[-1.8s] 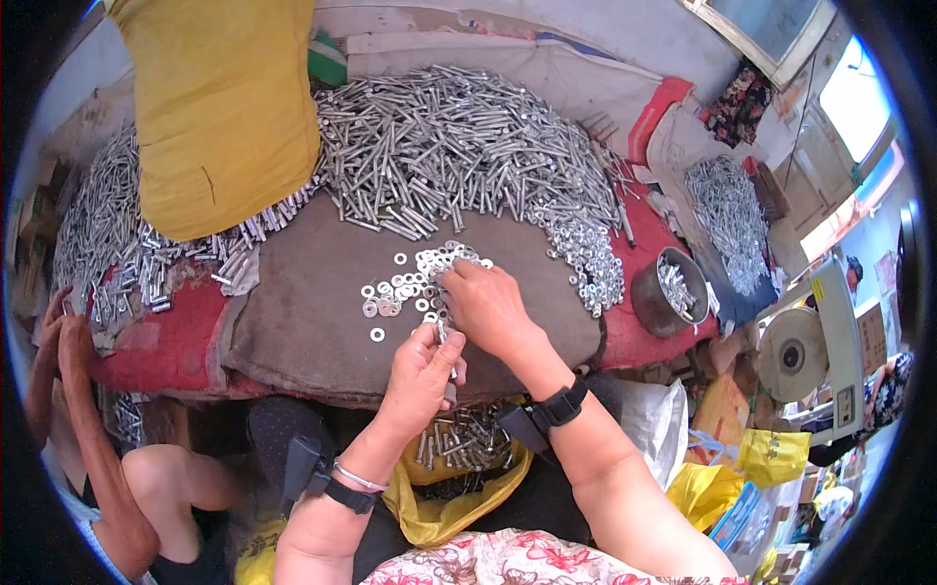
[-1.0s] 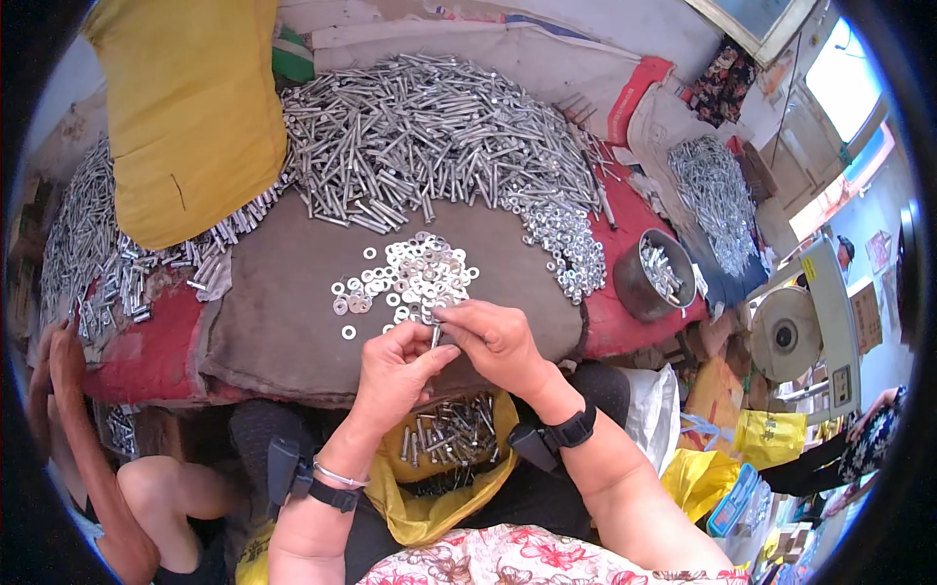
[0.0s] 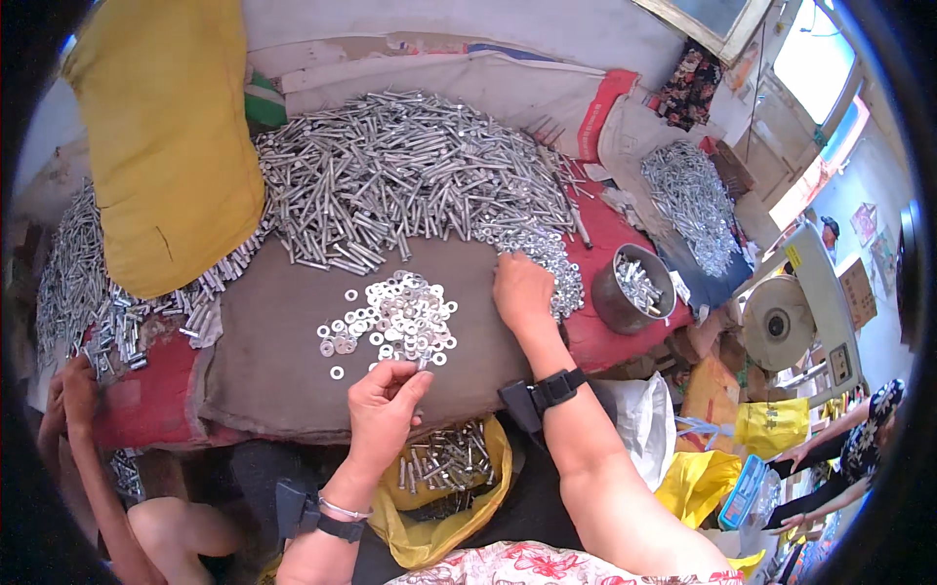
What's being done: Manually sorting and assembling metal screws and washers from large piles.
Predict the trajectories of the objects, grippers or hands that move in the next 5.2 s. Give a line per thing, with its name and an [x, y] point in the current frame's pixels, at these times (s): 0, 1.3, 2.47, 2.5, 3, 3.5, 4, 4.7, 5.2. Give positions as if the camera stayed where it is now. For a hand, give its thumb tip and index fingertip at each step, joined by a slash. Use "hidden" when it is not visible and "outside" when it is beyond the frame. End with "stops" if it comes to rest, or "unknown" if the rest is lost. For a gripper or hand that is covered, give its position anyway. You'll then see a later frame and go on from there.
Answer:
silver expansion bolt: hidden hidden [377, 255] [377, 255] [404, 338] [420, 328] [424, 363] [426, 383] [390, 365]
left hand: [427, 378]/[422, 375] [418, 385]/[415, 385] [376, 380]/[372, 374] [344, 351]/[340, 348] [221, 273]/[213, 283] [412, 361]/[402, 356] [421, 372]/[415, 369] [436, 378]/[434, 380] [405, 362]/[401, 374]
right hand: [506, 275]/[505, 272] [425, 353]/[438, 357] [377, 257]/[380, 249] [378, 259]/[381, 251] [409, 331]/[404, 319] [436, 319]/[430, 310] [447, 349]/[448, 355] [435, 361]/[431, 350] [430, 350]/[420, 338]

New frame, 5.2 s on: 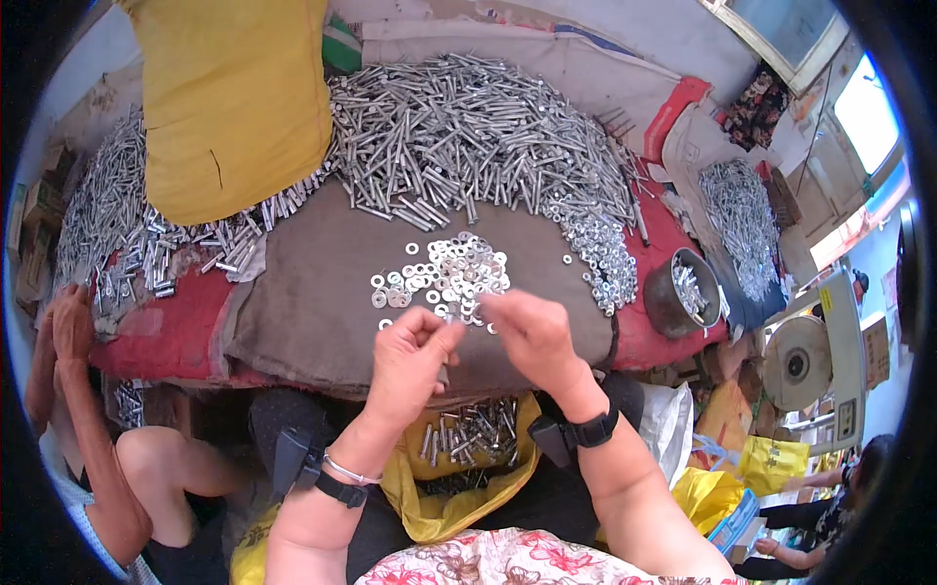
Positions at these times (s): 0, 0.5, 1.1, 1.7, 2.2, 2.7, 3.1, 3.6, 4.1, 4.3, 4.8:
silver expansion bolt: [445, 328] [435, 318] [444, 319] [451, 321] [463, 324] [472, 332] [467, 331] [469, 325] [474, 339] [466, 331] [473, 335]
left hand: [462, 326]/[454, 338] [441, 313]/[435, 326] [455, 324]/[447, 331] [463, 328]/[455, 333] [466, 332]/[458, 336] [476, 343]/[469, 346] [472, 340]/[466, 343] [471, 338]/[468, 338] [475, 352]/[469, 352] [469, 345]/[463, 347] [476, 360]/[475, 358]
right hand: [490, 318]/[483, 303] [477, 293]/[475, 285] [470, 301]/[471, 297] [465, 287]/[467, 283] [476, 315]/[480, 308] [567, 265]/[568, 265] [567, 265]/[567, 263] [483, 316]/[485, 311] [493, 330]/[482, 318] [483, 329]/[474, 317] [461, 309]/[468, 288]

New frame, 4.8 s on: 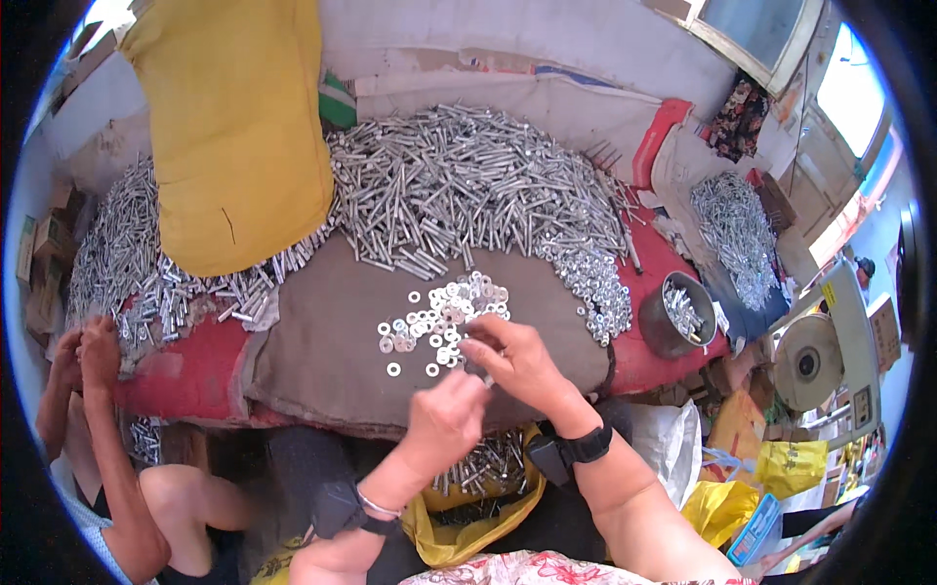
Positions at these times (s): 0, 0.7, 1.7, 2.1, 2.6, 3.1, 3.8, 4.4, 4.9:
silver expansion bolt: hidden hidden [490, 344] [477, 361] [462, 372] [477, 392] [464, 375] [463, 365] [463, 362]
left hand: [479, 394]/[478, 393] [494, 444]/[495, 440] [323, 304]/[321, 296] [460, 372]/[458, 364] [469, 375]/[465, 369] [486, 385]/[478, 392] [476, 383]/[466, 389] [472, 374]/[465, 380] [472, 372]/[466, 376]
right hand: [462, 348]/[467, 328] [454, 238]/[458, 227] [493, 351]/[497, 345] [510, 362]/[505, 354] [492, 381]/[493, 371] [491, 322]/[492, 314] [480, 364]/[476, 353] [491, 309]/[489, 304] [490, 312]/[486, 307]

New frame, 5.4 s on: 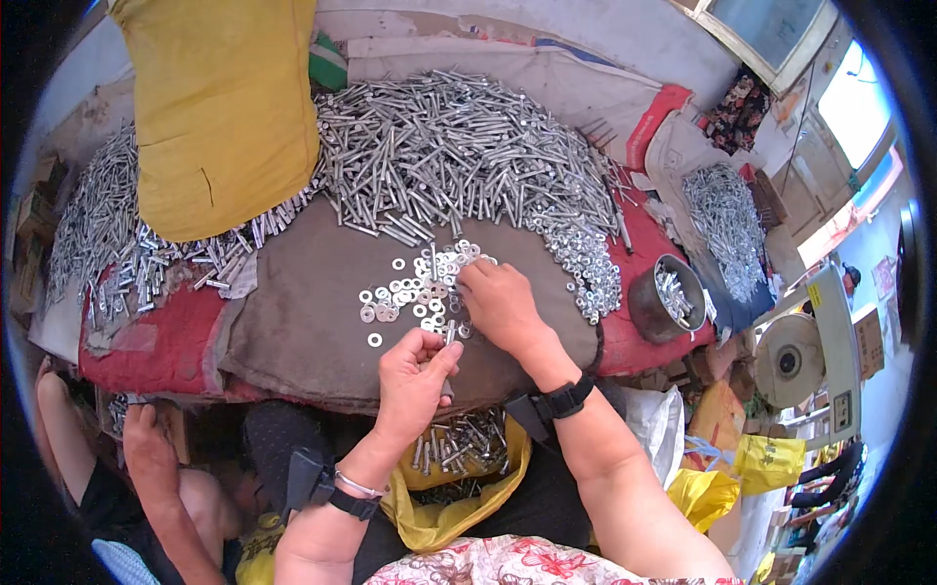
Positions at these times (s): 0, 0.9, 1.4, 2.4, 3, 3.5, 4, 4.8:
silver expansion bolt: [433, 262] [433, 262] [433, 262] [433, 262] [433, 262] [463, 255] [494, 248] [450, 346]
left hand: [457, 347]/[451, 350] [460, 354]/[455, 354] [456, 354]/[451, 351] [451, 360]/[451, 357] [431, 344]/[424, 344] [361, 270]/[352, 266] [282, 237]/[269, 239] [441, 330]/[434, 345]
right hand: [465, 290]/[466, 285] [488, 310]/[481, 301] [539, 256]/[543, 255] [460, 330]/[476, 335] [453, 280]/[455, 274] [444, 264]/[452, 259] [490, 253]/[489, 241] [443, 354]/[471, 357]

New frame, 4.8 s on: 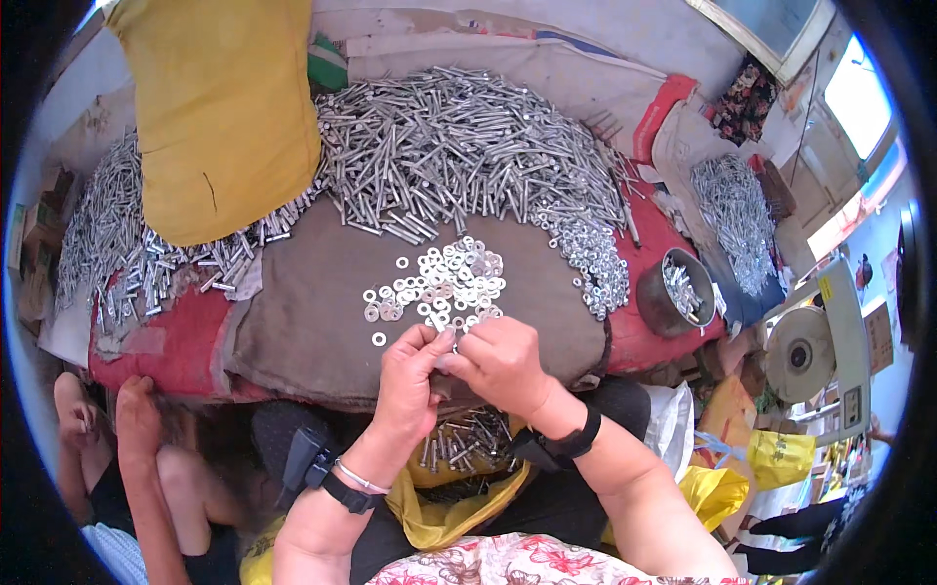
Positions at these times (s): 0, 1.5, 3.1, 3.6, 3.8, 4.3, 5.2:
silver expansion bolt: [454, 345] [455, 323] [462, 329] [463, 335] [471, 339] [479, 354] hidden
left hand: [444, 329]/[438, 345] [458, 334]/[454, 338] [463, 341]/[459, 339] [463, 344]/[457, 344] [467, 351]/[462, 350] [476, 366]/[467, 365] [487, 393]/[478, 383]
right hand: [447, 353]/[476, 356] [469, 312]/[465, 302] [478, 318]/[474, 308] [479, 328]/[471, 321] [486, 324]/[476, 317] [470, 297]/[425, 285] [506, 225]/[516, 212]

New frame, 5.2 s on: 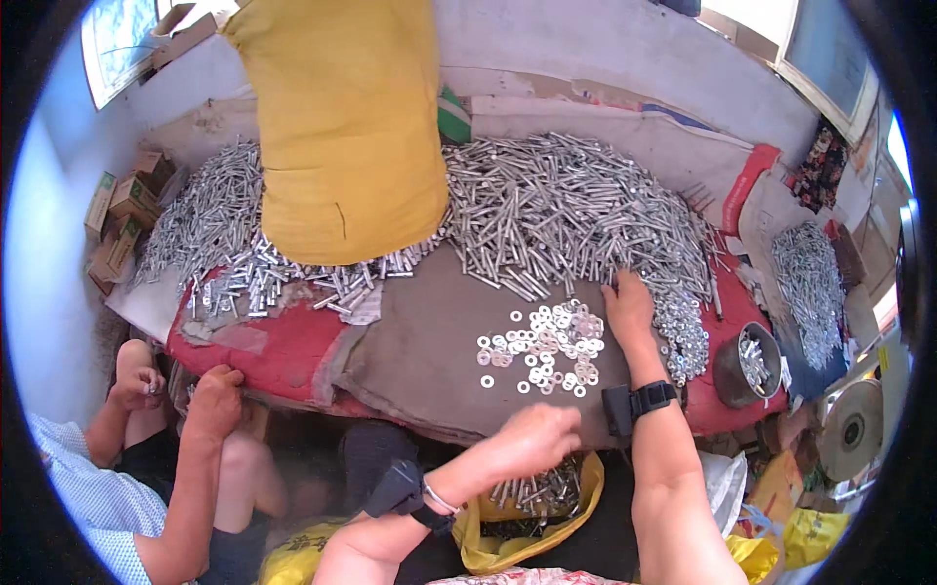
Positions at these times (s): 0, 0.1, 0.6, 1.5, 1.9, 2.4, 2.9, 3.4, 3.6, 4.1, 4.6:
silver expansion bolt: hidden [612, 286] [592, 320] [542, 390] [563, 403] [568, 404] [543, 383] [544, 389] [540, 384] [543, 376] [557, 391]
left hand: [570, 440]/[564, 431] [528, 362]/[519, 355] [405, 279]/[403, 271] [555, 398]/[552, 388] [567, 396]/[567, 404] [575, 403]/[569, 408] [550, 384]/[546, 390] [554, 392]/[547, 399] [551, 389]/[543, 396] [547, 384]/[543, 389] [560, 398]/[554, 397]
right hand: [607, 290]/[617, 279] [606, 288]/[615, 282] [603, 316]/[604, 311] [561, 389]/[557, 404] [604, 347]/[597, 340] [584, 383]/[581, 373] [558, 377]/[551, 358] [519, 368]/[520, 358] [532, 347]/[529, 339] [557, 369]/[559, 363] [566, 380]/[564, 377]

